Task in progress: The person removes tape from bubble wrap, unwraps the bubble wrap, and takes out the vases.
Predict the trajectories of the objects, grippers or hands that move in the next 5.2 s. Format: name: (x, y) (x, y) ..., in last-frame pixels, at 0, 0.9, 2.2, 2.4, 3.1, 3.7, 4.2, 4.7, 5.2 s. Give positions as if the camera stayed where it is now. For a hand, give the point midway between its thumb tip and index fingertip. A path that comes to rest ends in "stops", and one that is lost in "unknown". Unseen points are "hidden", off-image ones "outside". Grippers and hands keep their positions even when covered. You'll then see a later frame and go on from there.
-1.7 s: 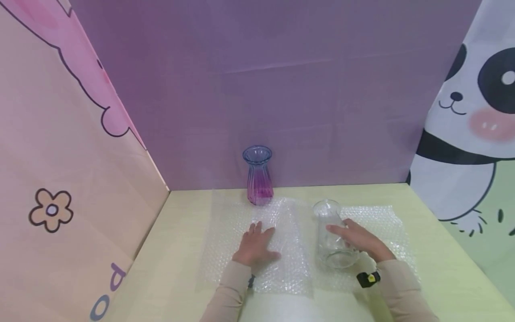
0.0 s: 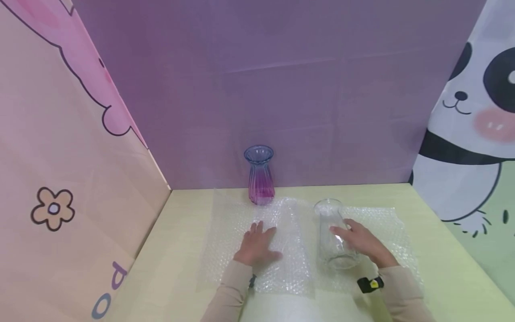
clear glass vase: (336, 235) (336, 234) (335, 226) (335, 225) (335, 224) (335, 220) (337, 217) (340, 213) (342, 212)
right hand: (340, 223) (342, 222) (341, 217) (342, 217) (343, 215) (347, 211) (349, 210) (352, 209) (353, 208)

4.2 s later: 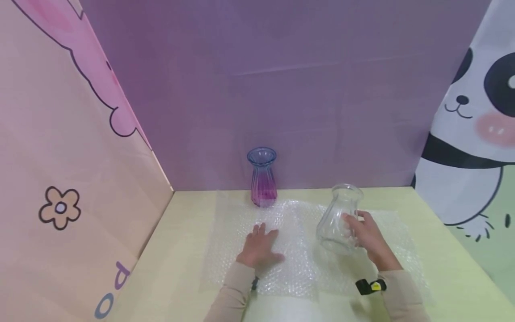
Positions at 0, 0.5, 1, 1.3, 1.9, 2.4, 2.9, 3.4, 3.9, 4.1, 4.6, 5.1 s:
clear glass vase: (340, 219) (342, 215) (344, 214) (344, 214) (345, 212) (346, 212) (347, 211) stops

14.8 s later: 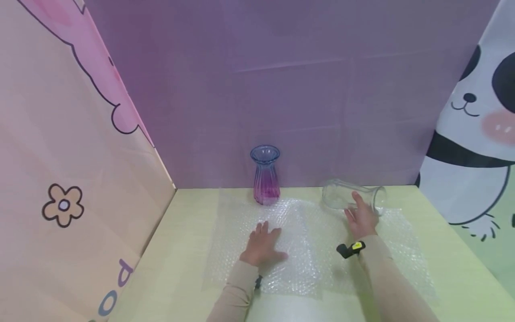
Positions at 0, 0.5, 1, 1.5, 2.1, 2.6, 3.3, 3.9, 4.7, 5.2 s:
clear glass vase: (352, 196) (351, 196) (346, 193) (344, 191) (343, 188) (339, 186) (331, 185) stops
right hand: (360, 196) (360, 195) (351, 191) (347, 189) (347, 185) (344, 182) (336, 182) (338, 181) (332, 180) (332, 180)

